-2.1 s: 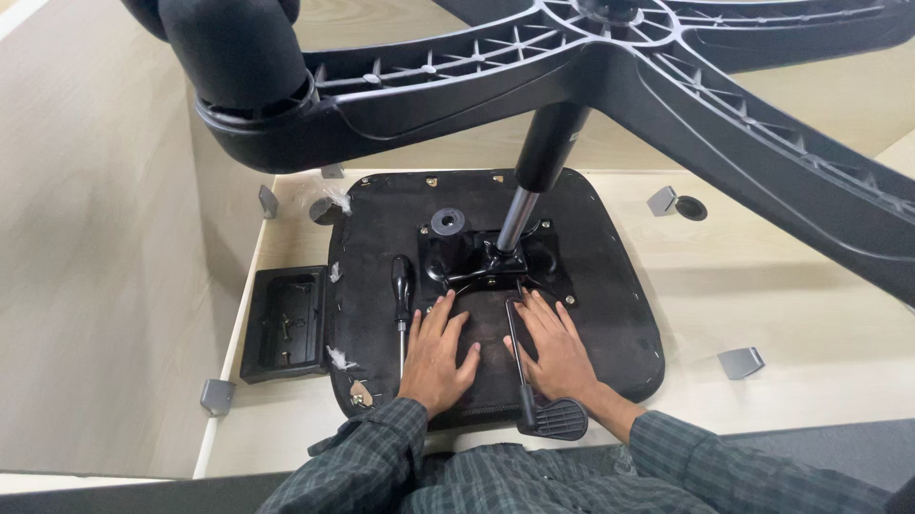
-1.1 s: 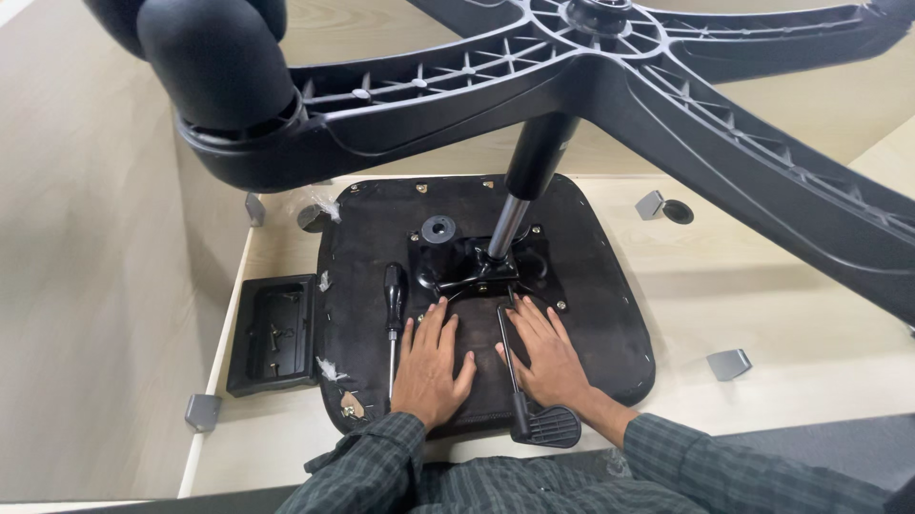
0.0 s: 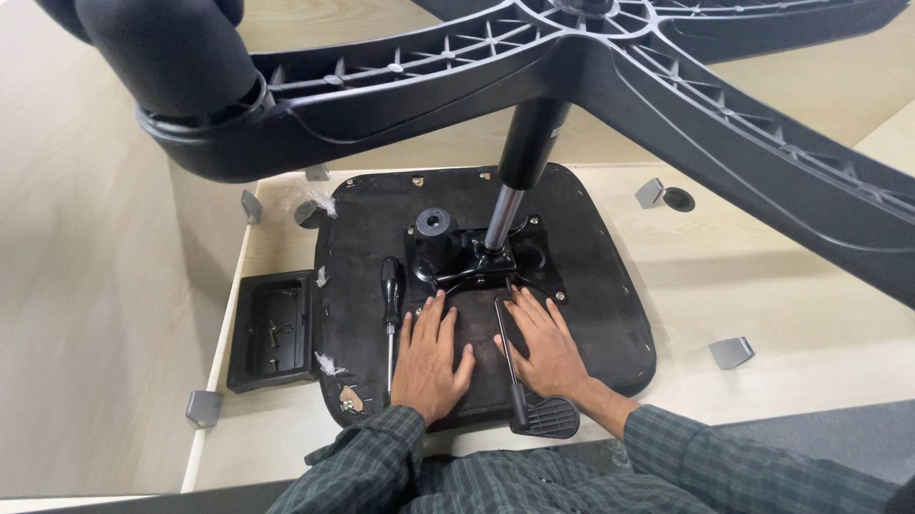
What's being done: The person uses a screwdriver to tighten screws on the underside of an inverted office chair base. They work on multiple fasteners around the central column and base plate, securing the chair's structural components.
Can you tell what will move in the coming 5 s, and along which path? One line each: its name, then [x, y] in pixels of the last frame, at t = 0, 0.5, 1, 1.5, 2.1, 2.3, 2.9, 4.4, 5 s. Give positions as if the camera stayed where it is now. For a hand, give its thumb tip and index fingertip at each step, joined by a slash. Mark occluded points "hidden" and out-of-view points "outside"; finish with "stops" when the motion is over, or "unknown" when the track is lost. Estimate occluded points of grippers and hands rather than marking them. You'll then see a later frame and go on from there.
black-handled screwdriver: [392, 314] [392, 314] [392, 314] [392, 314] [392, 314] [392, 314] [388, 278] [445, 265] [428, 255]
left hand: [468, 349]/[450, 309] [469, 348]/[451, 306] [466, 345]/[448, 304] [465, 344]/[449, 301] [467, 343]/[453, 300] [466, 343]/[451, 299] [418, 310]/[411, 288] [419, 306]/[415, 298] [418, 306]/[412, 303]
right hand: [499, 339]/[508, 302] [494, 336]/[507, 298] [490, 338]/[504, 294] [485, 340]/[499, 298] [487, 338]/[502, 296] [485, 336]/[501, 295] [521, 299]/[509, 310] [427, 267]/[445, 264] [409, 258]/[419, 244]

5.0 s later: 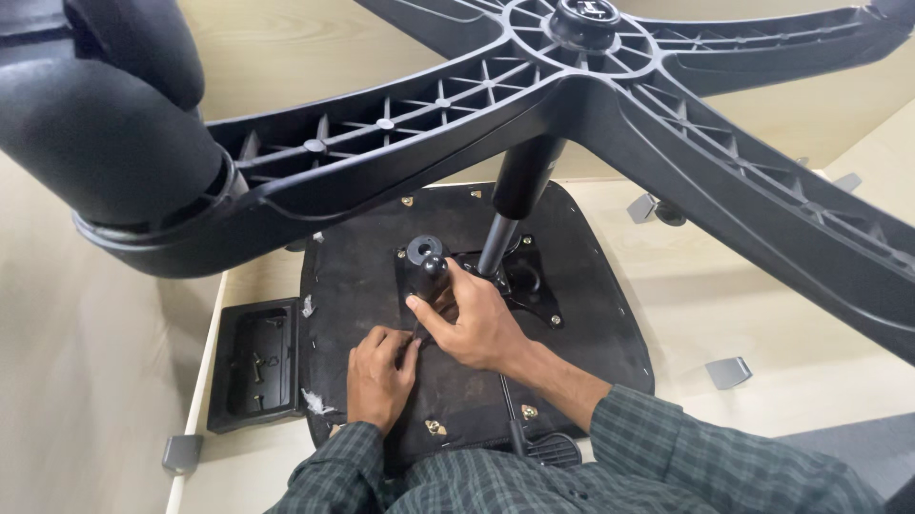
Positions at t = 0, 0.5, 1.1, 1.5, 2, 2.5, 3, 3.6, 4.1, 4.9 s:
black-handled screwdriver: [427, 290] [427, 290] [440, 274] [443, 326] [439, 317] [438, 324] [443, 331] [440, 338] [440, 339] [440, 301]
right hand: [412, 304]/[421, 286] [411, 313]/[418, 293] [418, 291]/[418, 265] [408, 338]/[416, 340] [425, 338]/[426, 337] [428, 345]/[424, 339] [427, 348]/[418, 342] [435, 357]/[425, 343] [435, 357]/[427, 346] [426, 318]/[416, 309]

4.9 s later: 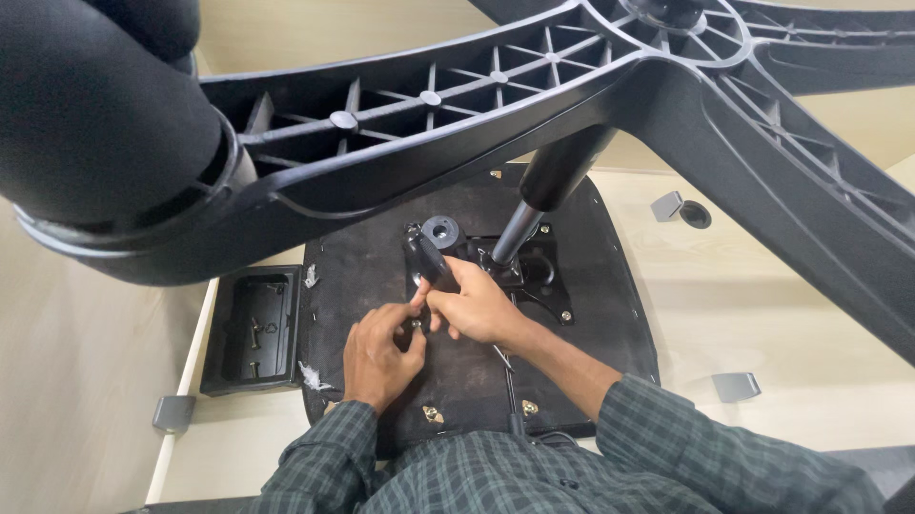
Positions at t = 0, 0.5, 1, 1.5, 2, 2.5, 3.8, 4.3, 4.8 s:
black-handled screwdriver: [448, 283] [443, 309] [443, 317] [451, 302] [444, 315] [442, 318] [447, 303] [444, 267] [450, 272]
right hand: [434, 303]/[424, 293] [431, 321]/[427, 319] [431, 329]/[427, 316] [432, 313]/[427, 311] [438, 331]/[436, 335] [434, 334]/[433, 332] [420, 309]/[440, 308] [416, 272]/[440, 291] [422, 270]/[437, 279]

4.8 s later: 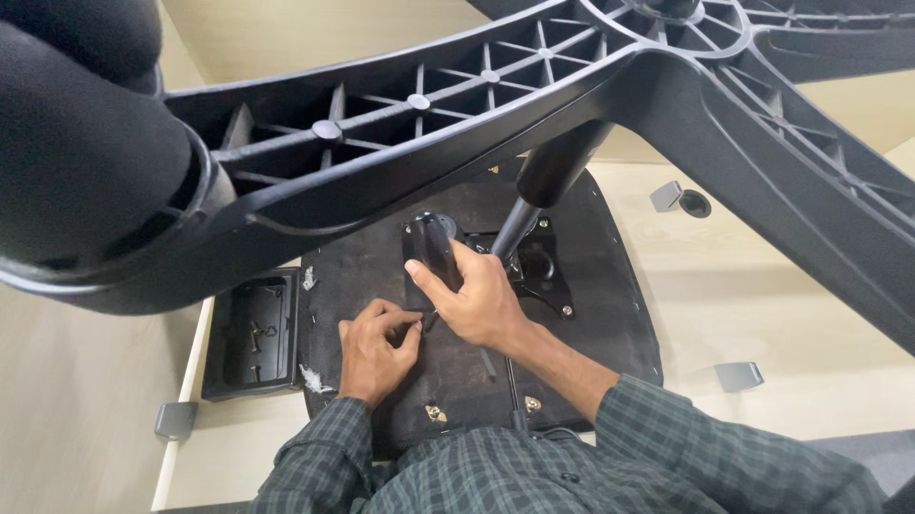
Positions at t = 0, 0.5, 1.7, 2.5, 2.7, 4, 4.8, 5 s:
black-handled screwdriver: [445, 270] [446, 319] [445, 312] [449, 314] [448, 312] [470, 256] [465, 266] [464, 270]
right hand: [416, 268]/[432, 277] [419, 331]/[427, 310] [421, 318]/[429, 314] [424, 319]/[428, 309] [423, 318]/[427, 325] [441, 247]/[452, 268] [433, 260]/[450, 281] [436, 260]/[445, 279]

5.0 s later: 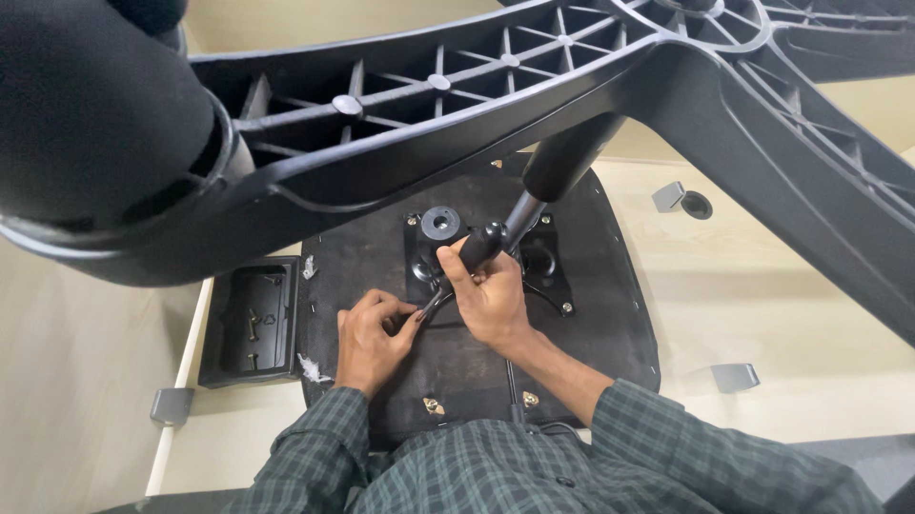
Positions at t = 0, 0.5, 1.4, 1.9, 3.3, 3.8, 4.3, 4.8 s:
black-handled screwdriver: [467, 261] [454, 269] [399, 271] [415, 270] [424, 265] [427, 266] [413, 268] [408, 264]
right hand: [439, 250]/[447, 270] [421, 266]/[441, 285] [399, 292]/[398, 247] [407, 288]/[397, 262] [403, 282]/[406, 261] [403, 284]/[409, 260] [402, 288]/[407, 266] [397, 282]/[405, 260]

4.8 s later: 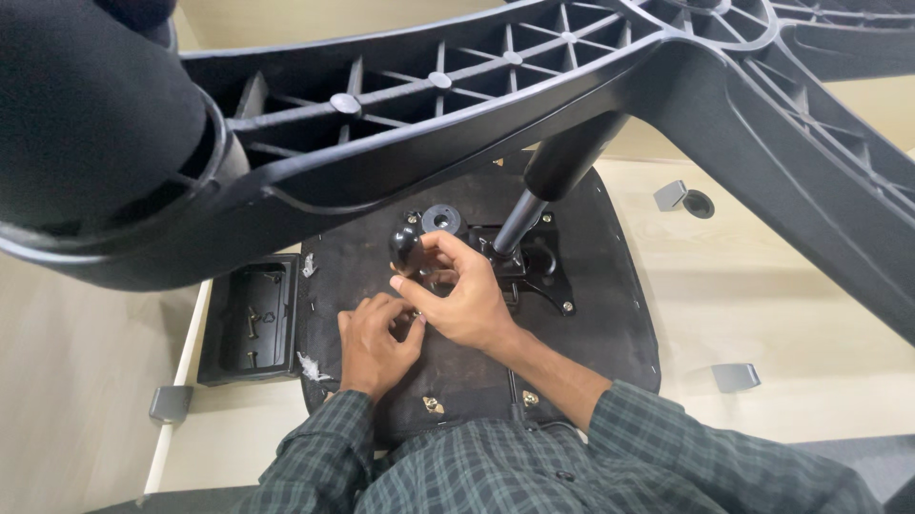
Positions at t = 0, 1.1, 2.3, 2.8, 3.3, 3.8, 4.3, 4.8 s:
black-handled screwdriver: [407, 266] [415, 259] [445, 258] [447, 302] stops
left hand: [420, 321]/[414, 314] [422, 322]/[414, 311] [426, 320]/[420, 307] [421, 317]/[401, 283] stops
right hand: [397, 284]/[404, 262] [403, 282]/[407, 252] [405, 259]/[414, 254] [412, 305]/[403, 307] [416, 309]/[414, 314] stops

